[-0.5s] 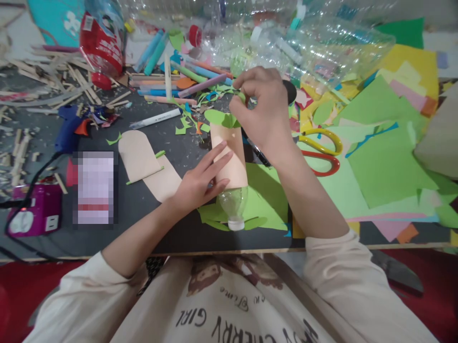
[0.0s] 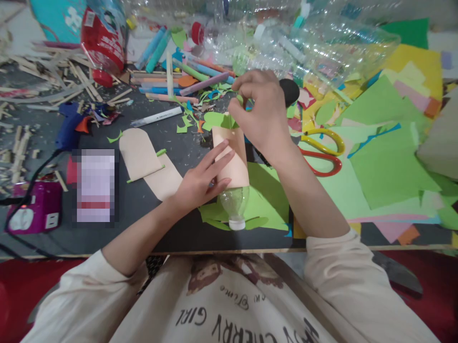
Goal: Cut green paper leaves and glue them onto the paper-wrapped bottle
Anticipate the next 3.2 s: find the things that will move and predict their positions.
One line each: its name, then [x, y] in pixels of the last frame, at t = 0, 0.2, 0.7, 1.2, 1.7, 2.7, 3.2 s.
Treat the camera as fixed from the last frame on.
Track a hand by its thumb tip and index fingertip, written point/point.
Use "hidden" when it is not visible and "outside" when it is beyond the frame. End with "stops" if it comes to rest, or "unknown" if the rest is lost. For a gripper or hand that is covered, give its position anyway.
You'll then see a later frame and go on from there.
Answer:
left hand: [228, 182]/[235, 155] [228, 182]/[237, 155] [227, 182]/[236, 154] [227, 183]/[235, 154] [229, 182]/[236, 153] [231, 152]/[225, 126] [232, 154]/[226, 126]
right hand: [231, 102]/[249, 110] [227, 101]/[246, 112] [228, 104]/[246, 112] [218, 98]/[244, 117] [252, 122]/[232, 108] [230, 149]/[227, 122] [233, 149]/[228, 124]

